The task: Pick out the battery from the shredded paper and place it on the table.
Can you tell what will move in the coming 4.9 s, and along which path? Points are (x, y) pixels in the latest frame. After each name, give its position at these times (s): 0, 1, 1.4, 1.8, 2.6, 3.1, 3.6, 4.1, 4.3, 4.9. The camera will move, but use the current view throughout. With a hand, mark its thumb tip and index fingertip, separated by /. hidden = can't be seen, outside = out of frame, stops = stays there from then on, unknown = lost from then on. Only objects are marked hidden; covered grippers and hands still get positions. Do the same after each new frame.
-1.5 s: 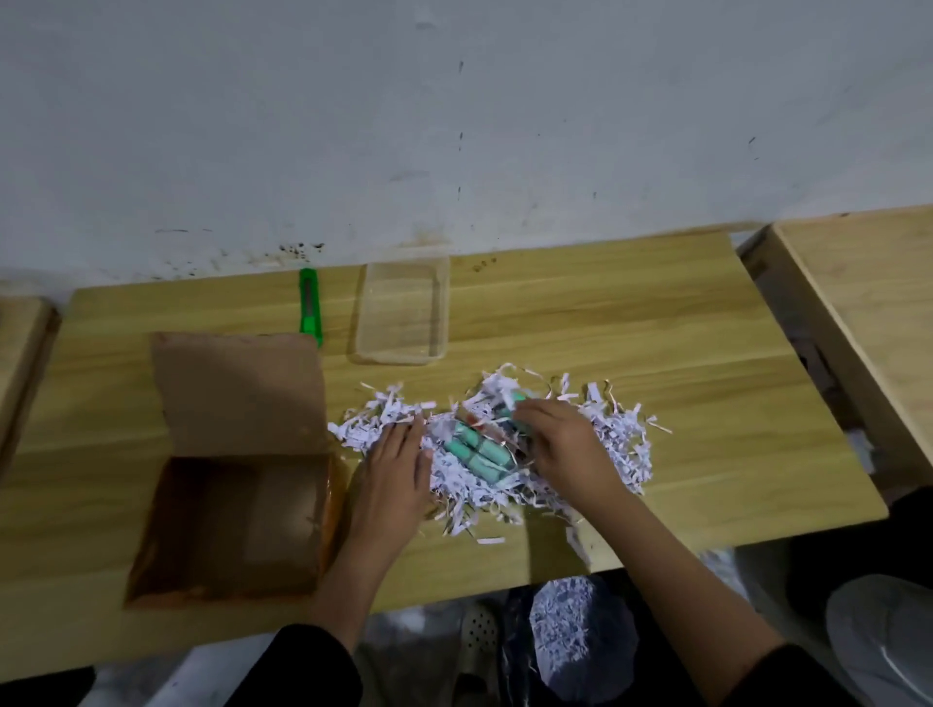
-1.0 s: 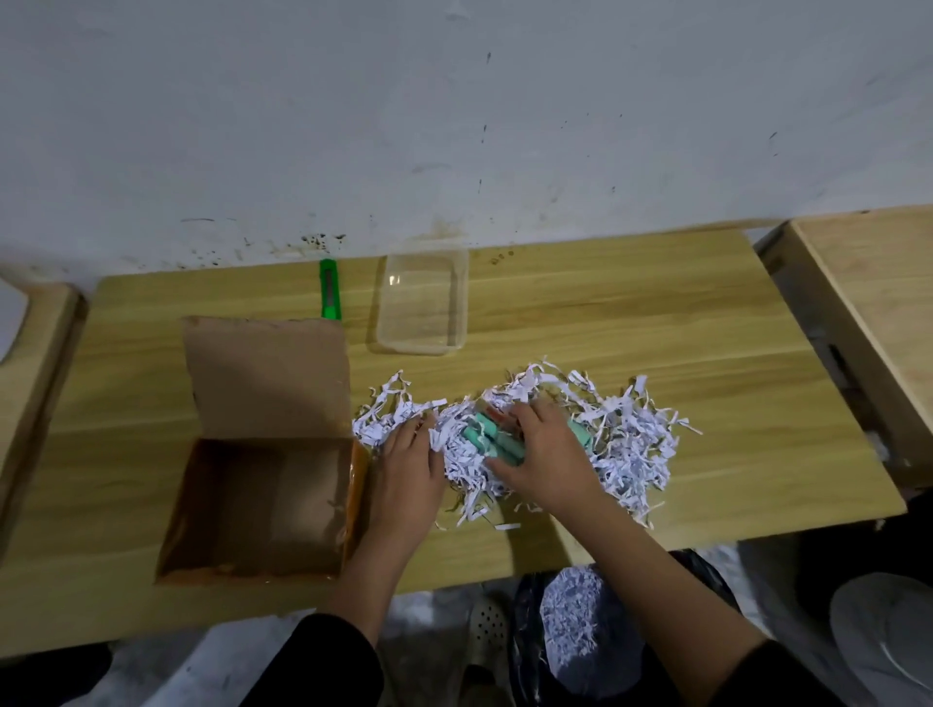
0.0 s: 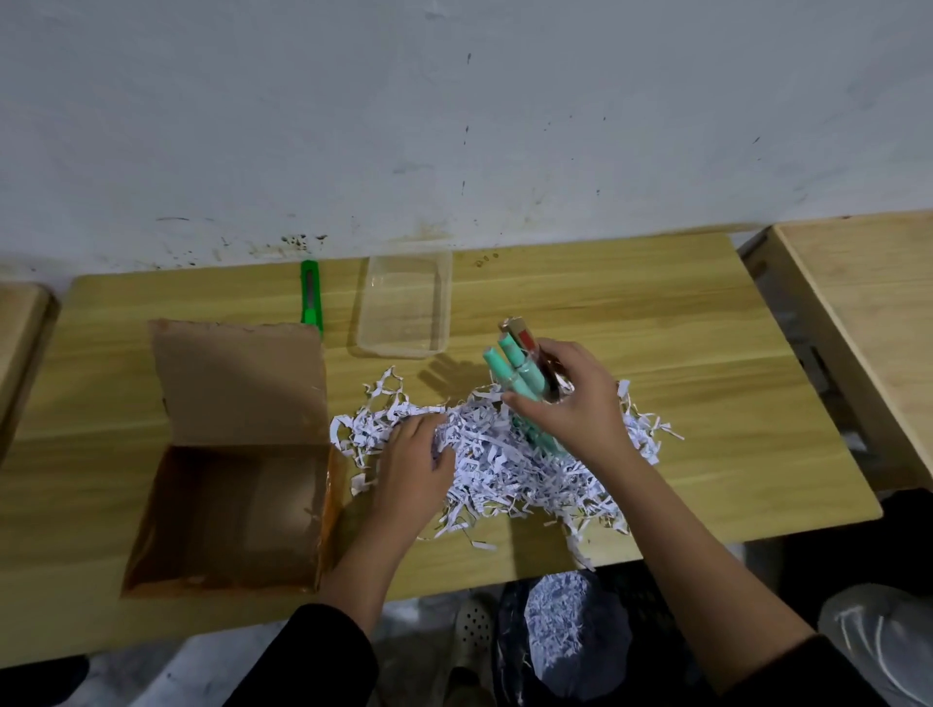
green and red battery bundle: (525, 366) (520, 322) stops
green and brown battery bundle: (542, 436) (542, 436) (545, 421) (561, 413) (619, 299) (516, 388) (487, 400) (480, 401) (474, 400) (511, 389)
left hand: (448, 444)/(444, 414) (446, 449)/(443, 410) (446, 451)/(443, 413) (447, 453)/(442, 412) (448, 457)/(443, 418) (488, 422)/(480, 387) (472, 429)/(461, 399) (451, 423)/(447, 402) (445, 420)/(443, 398) (477, 392)/(479, 373)
right hand: (505, 396)/(524, 342) (517, 337)/(530, 307) (541, 437)/(544, 406) (547, 437)/(566, 401) (575, 320)/(619, 285) (494, 416)/(509, 385) (511, 397)/(503, 413) (546, 388)/(539, 379) (569, 415)/(575, 389) (521, 392)/(529, 349)

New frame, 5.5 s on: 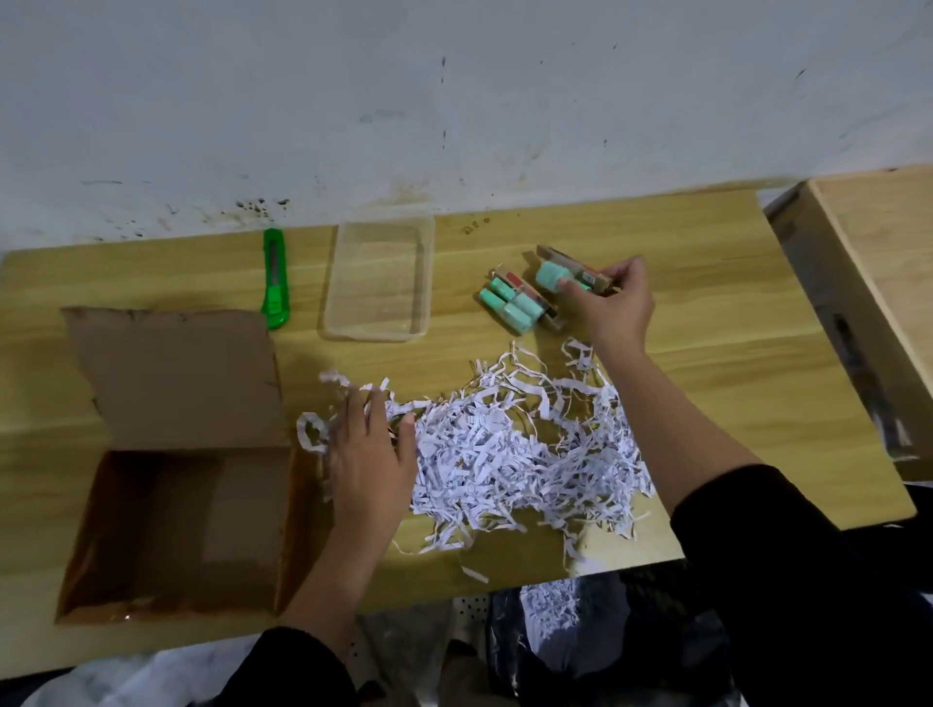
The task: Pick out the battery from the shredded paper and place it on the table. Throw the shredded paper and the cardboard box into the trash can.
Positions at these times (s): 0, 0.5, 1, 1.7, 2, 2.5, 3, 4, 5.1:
pile of shredded white paper: (503, 452) (503, 452) (499, 442) (485, 447) (530, 472) (698, 606) (567, 621) stops
small bunch of white paper scraps: hidden hidden (669, 423) (669, 423) (669, 423) (669, 423) (669, 423) (507, 478) (483, 506)
left hand: (405, 416)/(378, 393) (421, 418)/(404, 395) (463, 497)/(440, 417) (441, 475)/(455, 431) (491, 516)/(519, 474) outside/(773, 647) (721, 610)/(713, 573) (463, 481)/(477, 453) (412, 511)/(402, 456)
right hand: (561, 279)/(602, 279) (571, 303)/(589, 286) (502, 504)/(541, 408) (488, 489)/(477, 436) (530, 539)/(535, 475) outside/(819, 700) (780, 655)/(787, 603) (476, 558)/(525, 476) (484, 547)/(468, 508)

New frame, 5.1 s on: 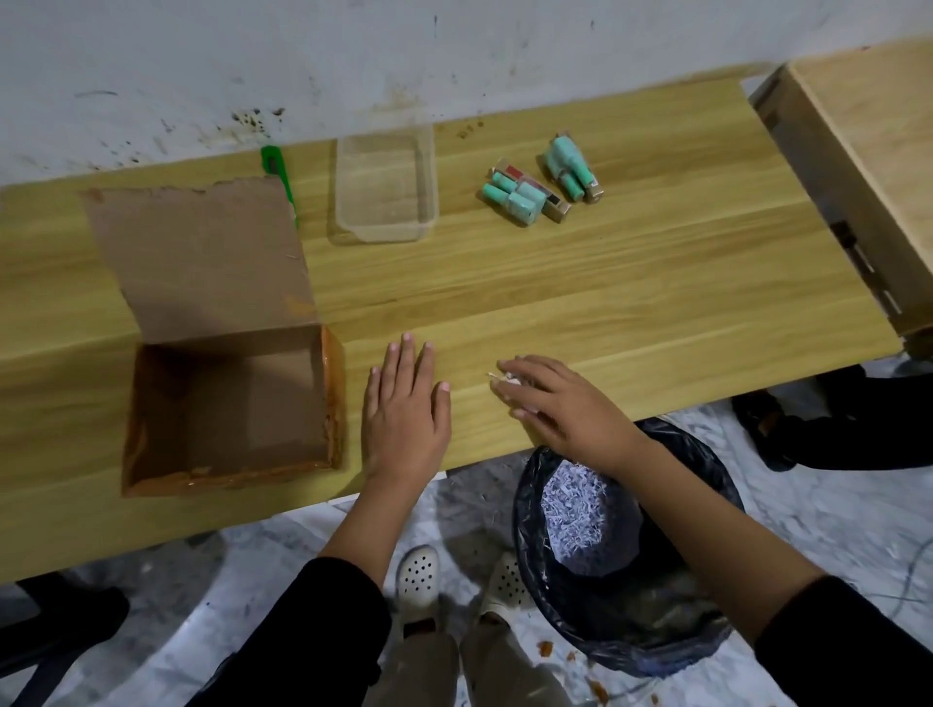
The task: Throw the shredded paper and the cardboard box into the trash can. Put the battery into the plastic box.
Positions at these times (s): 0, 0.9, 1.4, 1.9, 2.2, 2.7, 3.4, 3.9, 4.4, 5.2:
green and red battery bundle: (523, 195) (523, 195) (523, 195) (523, 195) (523, 195) (523, 195) (523, 195) (523, 195) (523, 195) (509, 166)
green and brown battery bundle: (573, 168) (573, 168) (573, 168) (573, 168) (573, 168) (573, 168) (573, 168) (573, 168) (573, 168) (534, 150)
open brown cardboard box: (226, 364) (226, 364) (226, 364) (275, 355) (404, 332) (752, 462) (590, 529) (590, 529) hidden hidden
small bunch of white paper scraps: (507, 380) (682, 528) hidden hidden hidden hidden hidden hidden hidden hidden
left hand: (443, 382)/(426, 341) (503, 395)/(484, 355) (451, 341)/(442, 306) (121, 425)/(103, 391) (267, 387)/(271, 340) (788, 478)/(788, 435) (721, 533)/(702, 491) (679, 402)/(672, 377) (367, 165)/(335, 149) (357, 164)/(334, 139)
right hand: (514, 408)/(494, 380) (695, 517)/(715, 503) (591, 380)/(607, 347) (304, 409)/(326, 352) (461, 396)/(469, 344) outside (791, 635)/(806, 612) (738, 477)/(763, 448) (554, 218)/(611, 172) (488, 191)/(544, 111)

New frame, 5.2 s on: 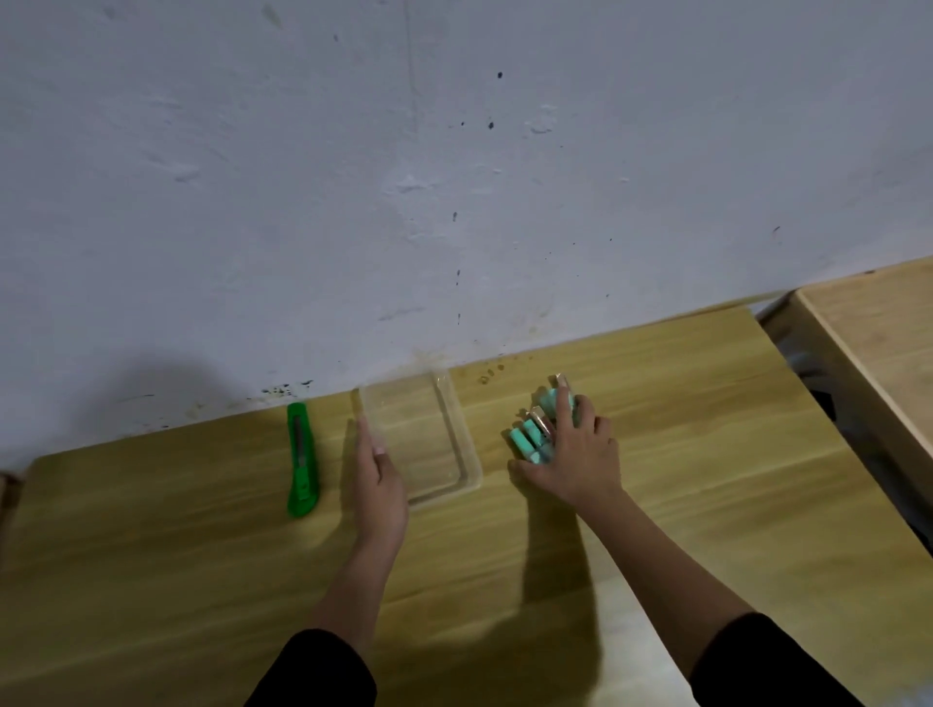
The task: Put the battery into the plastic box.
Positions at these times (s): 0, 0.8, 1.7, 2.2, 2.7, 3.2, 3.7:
green and red battery bundle: (534, 437) (457, 429) (403, 458) (382, 444) (365, 450) stops
green and brown battery bundle: (555, 398) (465, 384) (424, 413) (425, 407) (427, 412) (427, 404) (428, 402)
left hand: (381, 449)/(359, 417) (395, 445)/(374, 413) (394, 461)/(379, 422) (391, 453)/(373, 416) (391, 453)/(374, 415) (385, 447)/(372, 412) (382, 444)/(367, 410)
right hand: (512, 457)/(565, 378) (445, 450)/(474, 365) (420, 476)/(424, 402) (403, 439)/(414, 391) (424, 459)/(423, 416) (400, 443)/(415, 407) (404, 446)/(418, 405)

